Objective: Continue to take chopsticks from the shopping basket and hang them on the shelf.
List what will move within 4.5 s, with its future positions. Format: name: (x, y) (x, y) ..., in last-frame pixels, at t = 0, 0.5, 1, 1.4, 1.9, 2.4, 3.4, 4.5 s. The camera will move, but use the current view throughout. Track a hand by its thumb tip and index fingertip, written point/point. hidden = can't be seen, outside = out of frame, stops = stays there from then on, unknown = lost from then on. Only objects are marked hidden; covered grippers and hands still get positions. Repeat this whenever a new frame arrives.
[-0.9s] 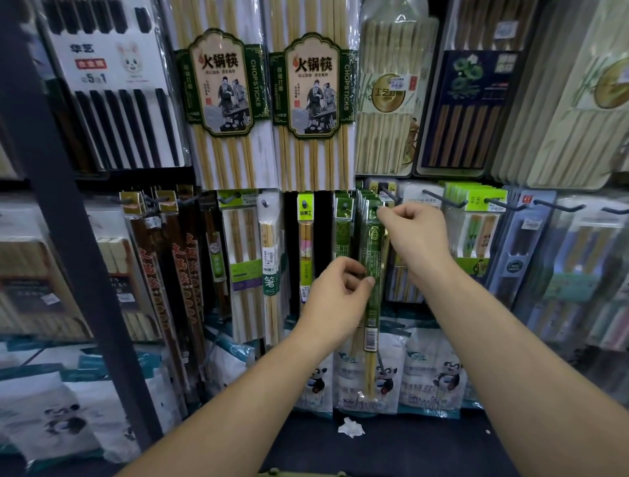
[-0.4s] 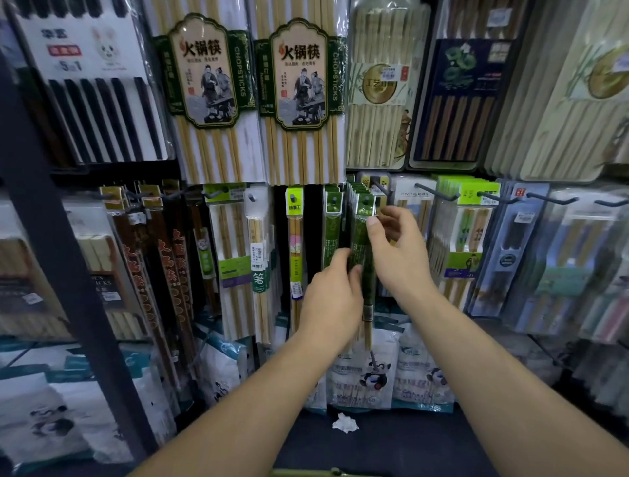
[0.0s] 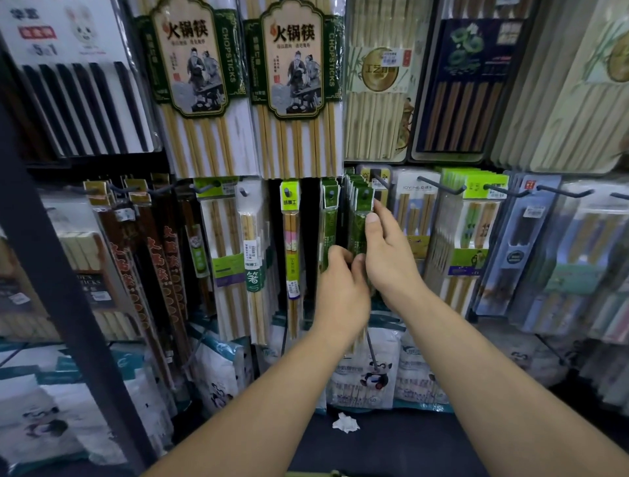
slim green pack of chopsticks: (360, 253) (363, 253) (365, 259) (354, 266) (354, 266) (354, 266) (363, 263) (361, 272)
left hand: (358, 252)/(359, 264) (356, 247)/(339, 235) (360, 251)/(347, 242) (333, 344)/(339, 345) (329, 248)/(308, 236) (324, 254)/(317, 240) (347, 277)/(340, 252) (347, 337)/(350, 336)
right hand: (372, 213)/(374, 196) (373, 232)/(366, 217) (376, 236)/(365, 223) (397, 274)/(386, 260) (340, 257)/(344, 238) (339, 262)/(331, 255) (364, 269)/(371, 267) (395, 315)/(391, 302)

